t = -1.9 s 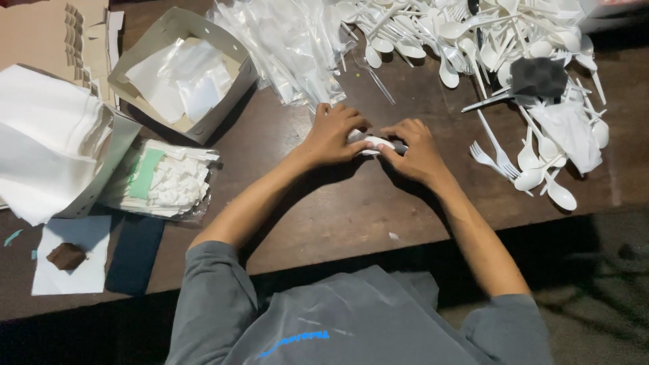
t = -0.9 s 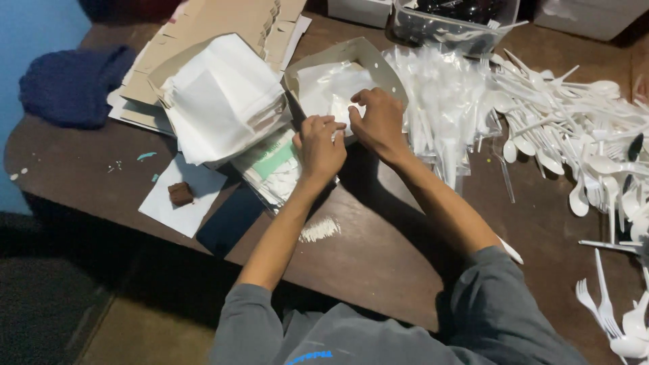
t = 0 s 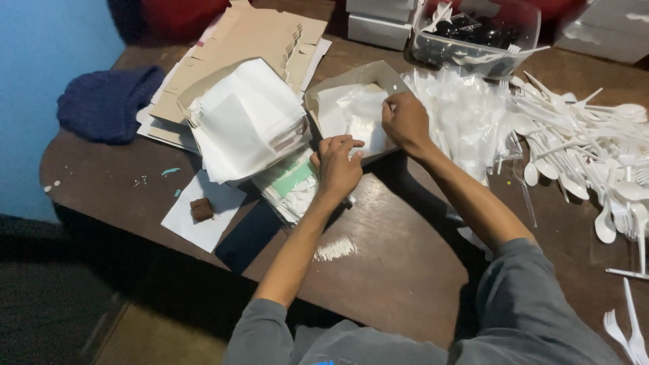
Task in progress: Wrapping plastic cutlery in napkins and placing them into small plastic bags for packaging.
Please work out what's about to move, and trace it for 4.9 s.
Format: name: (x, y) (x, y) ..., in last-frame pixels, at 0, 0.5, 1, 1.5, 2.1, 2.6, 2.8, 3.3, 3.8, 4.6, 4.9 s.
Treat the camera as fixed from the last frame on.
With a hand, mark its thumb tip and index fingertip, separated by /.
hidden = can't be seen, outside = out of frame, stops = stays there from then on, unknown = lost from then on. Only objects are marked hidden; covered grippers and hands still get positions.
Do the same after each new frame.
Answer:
napkin-wrapped cutlery: (469, 237) (469, 237) (469, 237) (469, 237) (469, 237) (469, 237) (469, 237) (469, 237) (469, 237) (490, 246) (488, 243)
small clear plastic bag: (369, 120) (422, 147) (483, 191) (473, 210) (479, 224) stops
paper-wrapped toothpick: hidden hidden hidden hidden (347, 207) (346, 196) (350, 191) (385, 184) (429, 212) (399, 228) (402, 227)
left hand: (361, 153)/(363, 147) (413, 139)/(387, 98) (449, 161)/(446, 154) (438, 204)/(436, 186) (326, 185)/(328, 180) (301, 192)/(311, 183) (303, 192)/(313, 185) (308, 189)/(314, 183) (439, 221)/(445, 203) (418, 223)/(414, 214) (491, 239)/(491, 221)
right hand: (385, 104)/(386, 103) (440, 119)/(435, 118) (526, 193)/(519, 177) (516, 206)/(508, 197) (353, 214)/(360, 217) (346, 207)/(348, 197) (353, 200)/(353, 196) (398, 187)/(399, 187) (449, 212)/(449, 210) (516, 274)/(519, 259) (508, 265)/(514, 262)

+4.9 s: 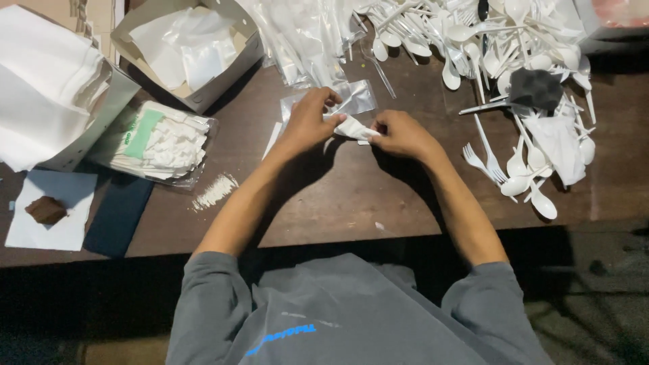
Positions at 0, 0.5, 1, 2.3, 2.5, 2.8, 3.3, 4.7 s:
napkin-wrapped cutlery: (357, 129) (371, 89) (345, 87) (271, 91) (273, 85) (270, 59) (243, 21) (296, 43)
small clear plastic bag: (345, 99) (345, 99) (345, 99) (324, 89) (330, 89) (337, 101) (322, 95) (319, 95)
left hand: (345, 119)/(339, 103) (385, 112)/(356, 74) (359, 95)/(348, 90) (274, 90)/(268, 82) (279, 85)/(273, 74) (271, 57)/(264, 47) (245, 18)/(237, 9) (312, 53)/(304, 35)
right hand: (368, 138)/(375, 135) (383, 109)/(386, 106) (359, 111)/(358, 101) (323, 75)/(327, 70) (321, 71)/(329, 64) (326, 75)/(332, 61) (315, 81)/(317, 57) (311, 71)/(316, 47)

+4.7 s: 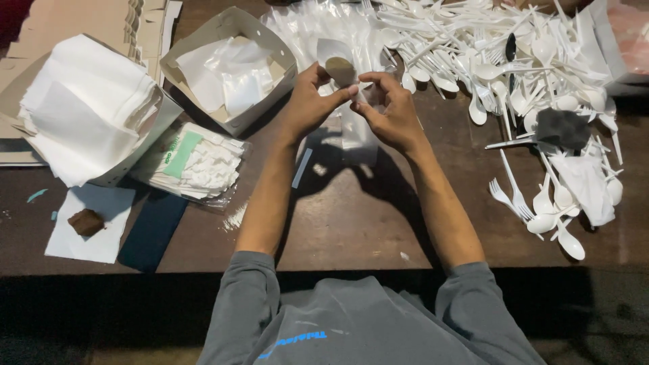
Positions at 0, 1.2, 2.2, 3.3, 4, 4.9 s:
napkin-wrapped cutlery: (342, 79) (358, 115) (370, 95) (262, 146) (329, 102) (372, 96)
small clear plastic bag: (358, 127) (360, 125) (366, 106) (264, 150) (327, 104) (372, 101)
paper-wrapped toothpick: (301, 168) (301, 168) (301, 168) (304, 138) (383, 70) hidden
left hand: (356, 88)/(349, 71) (365, 86)/(362, 86) (370, 102)/(368, 88) (262, 132)/(259, 122) (332, 95)/(339, 85) (375, 83)/(381, 77)
right hand: (353, 104)/(359, 82) (358, 95)/(386, 45) (385, 60)/(399, 41) (314, 132)/(315, 130) (411, 59)/(399, 59) (441, 32)/(433, 36)

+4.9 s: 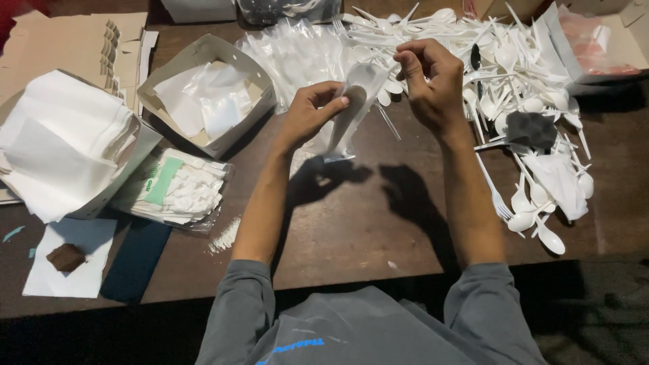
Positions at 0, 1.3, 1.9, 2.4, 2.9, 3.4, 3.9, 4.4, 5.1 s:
napkin-wrapped cutlery: (347, 112) (343, 112) (341, 114) (342, 114) (339, 111) (338, 114) (330, 114) (316, 106) (319, 108)
small clear plastic bag: (347, 116) (342, 120) (340, 121) (340, 122) (340, 118) (339, 121) (332, 123) (320, 116) (324, 118)
left hand: (348, 99)/(354, 92) (350, 90)/(352, 79) (352, 91)/(351, 84) (350, 92)/(351, 83) (344, 88)/(346, 79) (337, 81)/(337, 73) (325, 69)/(323, 64) (302, 57)/(304, 61) (306, 63)/(306, 65)
right hand: (402, 50)/(397, 53) (366, 80)/(364, 66) (364, 80)/(375, 47) (364, 85)/(370, 54) (356, 82)/(359, 68) (341, 86)/(348, 82) (341, 91)/(342, 99) (328, 111)/(332, 116) (330, 92)/(330, 101)

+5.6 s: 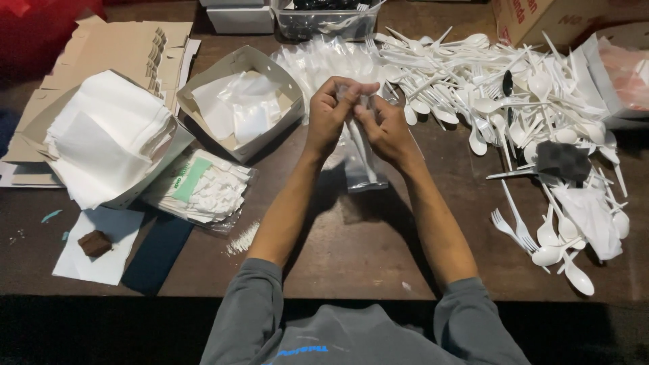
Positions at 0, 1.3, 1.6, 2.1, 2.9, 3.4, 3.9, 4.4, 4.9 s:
napkin-wrapped cutlery: (356, 134) (398, 135) (418, 129) (371, 102) (335, 102) (331, 107) (335, 119) (353, 131) (355, 130)
small clear plastic bag: (360, 145) (391, 139) (414, 133) (368, 112) (337, 107) (333, 113) (336, 125) (355, 137) (356, 135)
left hand: (361, 85)/(364, 85) (388, 113)/(390, 112) (387, 157)/(389, 148) (379, 109)/(374, 99) (316, 66)/(320, 61) (314, 65)/(321, 62) (323, 68)/(328, 67) (344, 120)/(328, 99) (356, 150)/(345, 124)
right hand: (356, 109)/(359, 117) (411, 83)/(403, 95) (447, 73)/(435, 86) (402, 85)/(397, 91) (356, 122)/(362, 135) (338, 127)/(345, 134) (334, 138)/(341, 130) (383, 108)/(388, 102) (377, 93)/(385, 94)

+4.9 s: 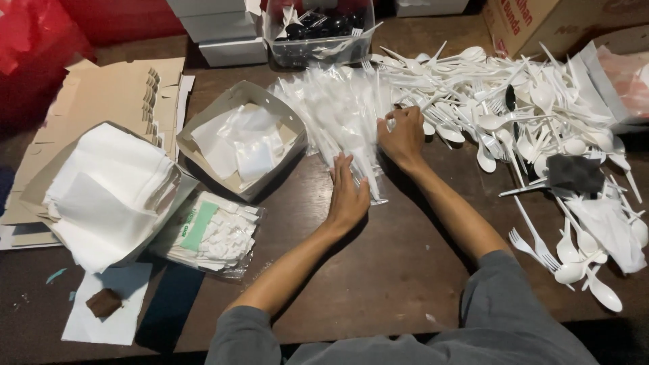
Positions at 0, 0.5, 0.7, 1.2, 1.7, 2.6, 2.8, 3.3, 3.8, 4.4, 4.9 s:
small clear plastic bag: (364, 167) (360, 164) (356, 155) hidden hidden hidden hidden hidden hidden hidden hidden
small clear plastic bag: hidden hidden hidden hidden hidden (238, 153) (244, 150) (244, 145) (251, 170) (382, 193) (376, 199)
left hand: (365, 182)/(352, 157) (357, 184)/(340, 150) (364, 179)/(340, 152) (371, 175)/(342, 154) (375, 179)/(346, 157) (233, 181)/(228, 169) (229, 180)/(226, 168) (232, 181)/(230, 169) (257, 147)/(224, 114) (353, 196)/(356, 171) (331, 179)/(335, 173)
right hand: (380, 122)/(389, 121) (360, 188)/(367, 178) (363, 183)/(367, 179) (381, 125)/(384, 119) (370, 122)/(376, 118) (249, 134)/(250, 120) (260, 135)/(261, 123) (258, 116)/(262, 116) (267, 136)/(279, 127) (416, 169)/(429, 157) (403, 196)/(409, 193)

